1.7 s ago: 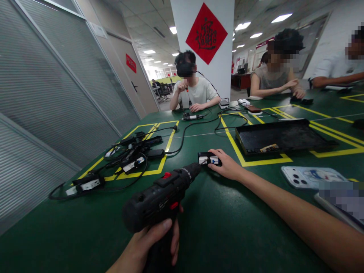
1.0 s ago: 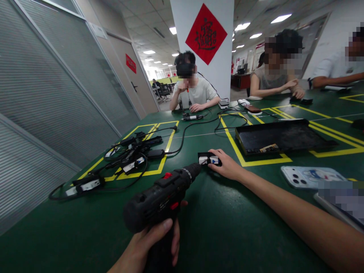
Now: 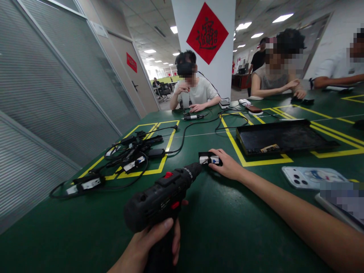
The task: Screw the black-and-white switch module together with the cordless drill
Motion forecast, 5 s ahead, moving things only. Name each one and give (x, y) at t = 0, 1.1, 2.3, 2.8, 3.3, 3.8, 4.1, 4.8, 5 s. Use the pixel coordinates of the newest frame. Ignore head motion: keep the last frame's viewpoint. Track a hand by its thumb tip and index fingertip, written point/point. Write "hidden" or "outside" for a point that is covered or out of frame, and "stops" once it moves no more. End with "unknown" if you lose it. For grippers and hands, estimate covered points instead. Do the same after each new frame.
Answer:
left hand: (173, 216)/(181, 198) (176, 217)/(183, 199) (176, 218)/(181, 201) (176, 217)/(181, 200) (178, 219)/(184, 211) (176, 217)/(183, 202) (173, 215)/(182, 199) stops

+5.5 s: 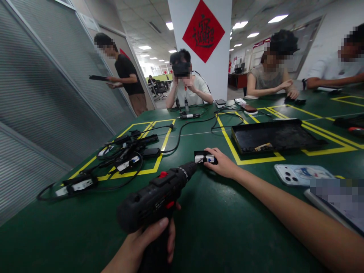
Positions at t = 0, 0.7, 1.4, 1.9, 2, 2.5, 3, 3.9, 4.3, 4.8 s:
left hand: (168, 214)/(176, 199) (168, 215)/(178, 201) (170, 217)/(179, 203) (171, 218)/(183, 209) (171, 217)/(184, 207) (171, 217)/(181, 200) (169, 215)/(180, 203) (169, 216)/(179, 199) (168, 215)/(178, 199) (170, 216)/(177, 201)

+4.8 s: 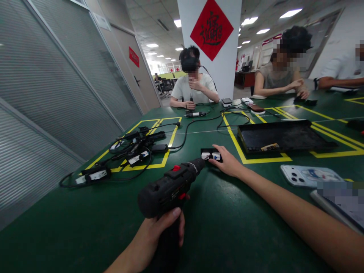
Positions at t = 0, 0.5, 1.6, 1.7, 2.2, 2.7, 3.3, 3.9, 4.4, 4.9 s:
left hand: (179, 205)/(184, 194) (179, 205)/(184, 193) (179, 205)/(184, 193) (179, 205)/(184, 193) (180, 205)/(188, 198) (180, 205)/(188, 198) (180, 205)/(188, 193) (180, 206)/(189, 196) (180, 206)/(189, 203) (182, 205)/(188, 201)

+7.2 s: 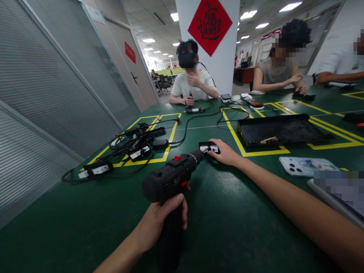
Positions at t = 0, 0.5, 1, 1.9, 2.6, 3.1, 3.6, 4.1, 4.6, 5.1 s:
left hand: (184, 193)/(193, 192) (186, 195)/(191, 196) (190, 194)/(191, 211) (187, 191)/(189, 179) (190, 196)/(194, 214) (189, 195)/(193, 212) (188, 194)/(190, 214) (188, 195)/(190, 215) (189, 194)/(190, 213) (188, 194)/(193, 199)

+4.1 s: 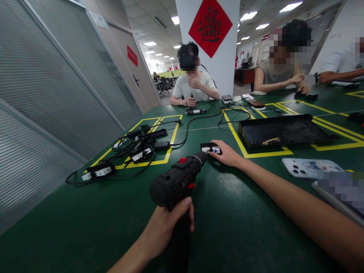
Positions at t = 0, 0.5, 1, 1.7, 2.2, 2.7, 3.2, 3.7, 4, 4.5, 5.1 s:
left hand: (190, 198)/(192, 218) (191, 197)/(193, 216) (191, 196)/(195, 202) (188, 197)/(191, 218) (188, 196)/(191, 217) (189, 196)/(191, 216) (190, 196)/(192, 216) (190, 195)/(193, 208) (189, 194)/(195, 195) (192, 196)/(194, 217) (192, 196)/(195, 195)

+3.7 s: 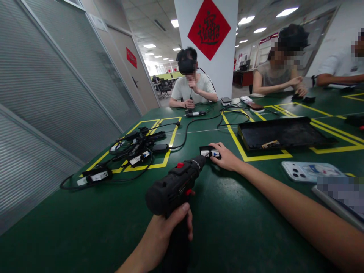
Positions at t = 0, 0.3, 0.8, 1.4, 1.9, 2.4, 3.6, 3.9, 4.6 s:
left hand: (189, 202)/(193, 216) (188, 201)/(194, 201) (191, 203)/(193, 225) (192, 203)/(194, 201) (190, 203)/(192, 227) (190, 202)/(193, 219) (189, 202)/(193, 220) (189, 202)/(192, 225) (188, 202)/(194, 209)

